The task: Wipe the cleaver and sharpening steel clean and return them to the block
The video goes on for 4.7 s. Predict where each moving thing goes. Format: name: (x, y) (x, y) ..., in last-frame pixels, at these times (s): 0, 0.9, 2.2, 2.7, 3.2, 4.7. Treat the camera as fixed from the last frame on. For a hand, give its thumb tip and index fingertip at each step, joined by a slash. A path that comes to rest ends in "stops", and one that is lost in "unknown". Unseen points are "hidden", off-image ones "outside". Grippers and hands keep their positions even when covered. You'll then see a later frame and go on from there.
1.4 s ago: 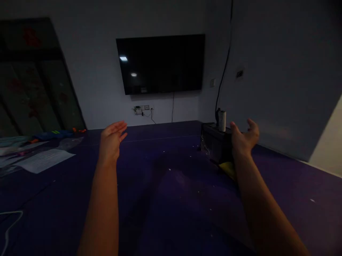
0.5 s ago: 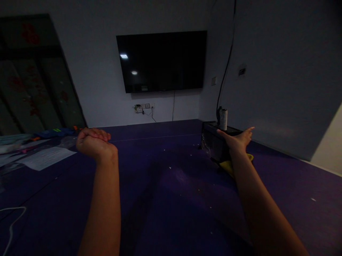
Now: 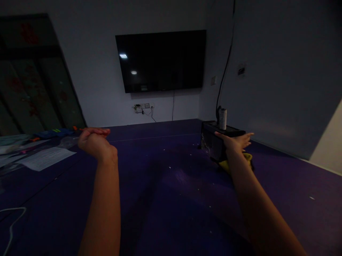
black knife block: (217, 143) (212, 135) (135, 145) (123, 150) stops
steel cleaver: (223, 120) (222, 113) (143, 126) (129, 126) stops
yellow cloth with dark trim: (227, 166) (227, 166) (227, 166) hidden hidden (170, 168)
left hand: (101, 134)/(99, 132) (112, 124)/(114, 118) (119, 130)/(111, 129) (112, 138)/(99, 141) (113, 136)/(91, 139) (160, 152)/(158, 154)
right hand: (215, 134)/(250, 132) (219, 126)/(240, 119) (195, 144)/(198, 127) unknown

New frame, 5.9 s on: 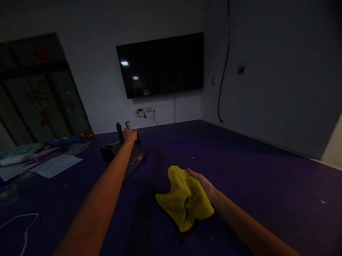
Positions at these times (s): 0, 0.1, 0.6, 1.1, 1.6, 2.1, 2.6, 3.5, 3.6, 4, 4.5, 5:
steel cleaver: (129, 127) (129, 126) (128, 126) (126, 117) (171, 169) (184, 175) (184, 172) (170, 168) stops
yellow cloth with dark trim: (184, 198) (183, 200) (181, 201) (182, 200) (190, 174) (194, 183) (197, 187) (190, 192) (190, 193) (188, 191) stops
left hand: (136, 130)/(132, 130) (135, 130)/(130, 130) (134, 128)/(131, 130) (128, 95)/(128, 96) (183, 203)/(192, 202) (184, 210)/(197, 202) (198, 209)/(189, 203) (185, 197)/(181, 195) stops
right hand: (186, 170)/(176, 178) (185, 172)/(174, 180) (182, 174)/(173, 181) (184, 171)/(175, 178) (191, 162)/(181, 168) (189, 167)/(189, 169) (189, 165)/(191, 168) (196, 183)/(176, 169) (196, 184)/(176, 169) (191, 188)/(171, 174) (186, 190)/(170, 181) (185, 191)/(169, 182)

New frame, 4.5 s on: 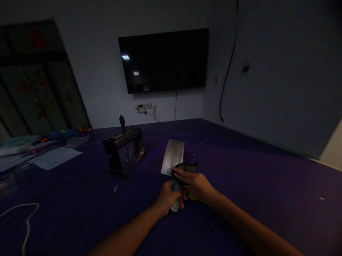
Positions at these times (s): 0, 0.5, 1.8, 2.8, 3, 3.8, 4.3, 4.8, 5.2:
steel cleaver: (173, 162) (173, 162) (174, 163) (184, 169) (183, 168) (182, 162) (185, 169) (185, 170) (184, 161)
yellow cloth with dark trim: (190, 184) (190, 185) (191, 188) (201, 184) (201, 184) (192, 176) (201, 185) (201, 185) (195, 177)
left hand: (186, 192)/(184, 191) (186, 192)/(184, 192) (186, 193)/(185, 194) (188, 203)/(186, 197) (188, 202)/(186, 198) (188, 198)/(186, 202) (191, 202)/(187, 200) stops
right hand: (189, 185)/(173, 175) (187, 186)/(172, 177) (192, 187)/(173, 177) (208, 168)/(196, 151) (206, 170)/(193, 154) (191, 187)/(172, 178) (203, 170)/(187, 158) (199, 166)/(192, 154) (191, 180)/(177, 169)

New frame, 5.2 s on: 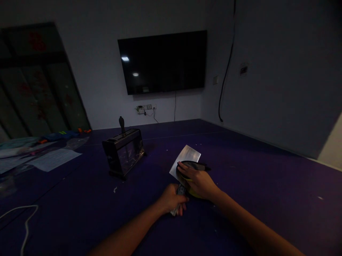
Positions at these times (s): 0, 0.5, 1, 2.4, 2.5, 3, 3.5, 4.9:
steel cleaver: (184, 162) (186, 161) (187, 172) (189, 168) (187, 172) (189, 166) (192, 159) (190, 173)
yellow cloth with dark trim: (194, 177) (191, 174) (202, 187) (199, 181) (202, 187) (199, 176) (195, 172) (208, 186)
left hand: (190, 200)/(186, 199) (188, 201)/(186, 206) stops
right hand: (190, 181)/(176, 169) (188, 188)/(171, 179) (199, 168)/(190, 157) (187, 173)/(180, 162) (192, 168)/(185, 158) (187, 175)/(180, 164) (181, 180)/(172, 171) (204, 157)/(201, 148)

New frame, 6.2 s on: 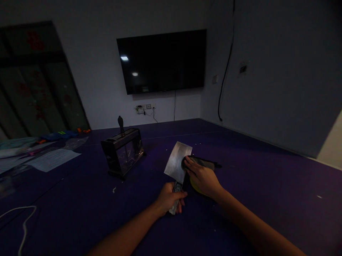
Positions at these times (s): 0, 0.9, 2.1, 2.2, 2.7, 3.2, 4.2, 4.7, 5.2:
steel cleaver: (177, 166) (174, 159) (183, 163) (180, 162) (178, 163) (173, 162) (182, 165) (173, 162) (181, 165)
yellow cloth with dark trim: (201, 175) (200, 185) (200, 189) (200, 188) (199, 185) (196, 182) (201, 186) (196, 182) (200, 186)
left hand: (189, 194)/(183, 193) (177, 178)/(175, 179) (179, 179)/(180, 192) (177, 178)/(177, 191) (179, 179)/(175, 192) (176, 177)/(172, 192) (182, 183)/(174, 196) (175, 176)/(171, 191) (181, 183)/(172, 195)
right hand: (190, 172)/(183, 163) (193, 165)/(187, 161) (193, 163)/(192, 162) (194, 160)/(193, 161) (197, 175)/(182, 165) (194, 179)/(178, 170) (198, 167)/(188, 156) (192, 180)/(178, 173) (196, 168)/(186, 159)

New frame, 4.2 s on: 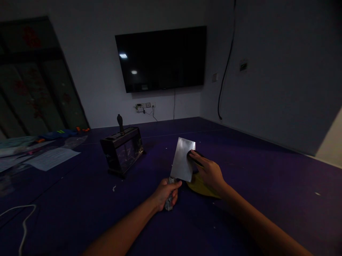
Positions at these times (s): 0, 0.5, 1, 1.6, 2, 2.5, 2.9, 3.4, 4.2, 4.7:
steel cleaver: (182, 164) (173, 160) (181, 163) (185, 165) (175, 161) (183, 165) (186, 167) (185, 166) (183, 164) (175, 159)
yellow cloth with dark trim: (200, 183) (196, 180) (200, 184) (204, 183) (198, 183) (202, 184) (206, 183) (204, 183) (202, 183) (195, 170)
left hand: (182, 181)/(174, 194) (175, 175)/(171, 189) (181, 181)/(172, 193) (183, 184)/(174, 193) (176, 177)/(171, 187) (182, 184)/(172, 194) (183, 186)/(173, 196) (183, 185)/(173, 195) (183, 184)/(174, 193) (178, 178)/(172, 188)
right hand: (198, 165)/(188, 155) (192, 178)/(178, 171) (196, 166)/(186, 158) (200, 161)/(194, 148) (191, 171)/(180, 162) (198, 163)/(190, 152) (204, 159)/(197, 146) (201, 162)/(194, 148) (203, 163)/(194, 150) (190, 182)/(175, 174)

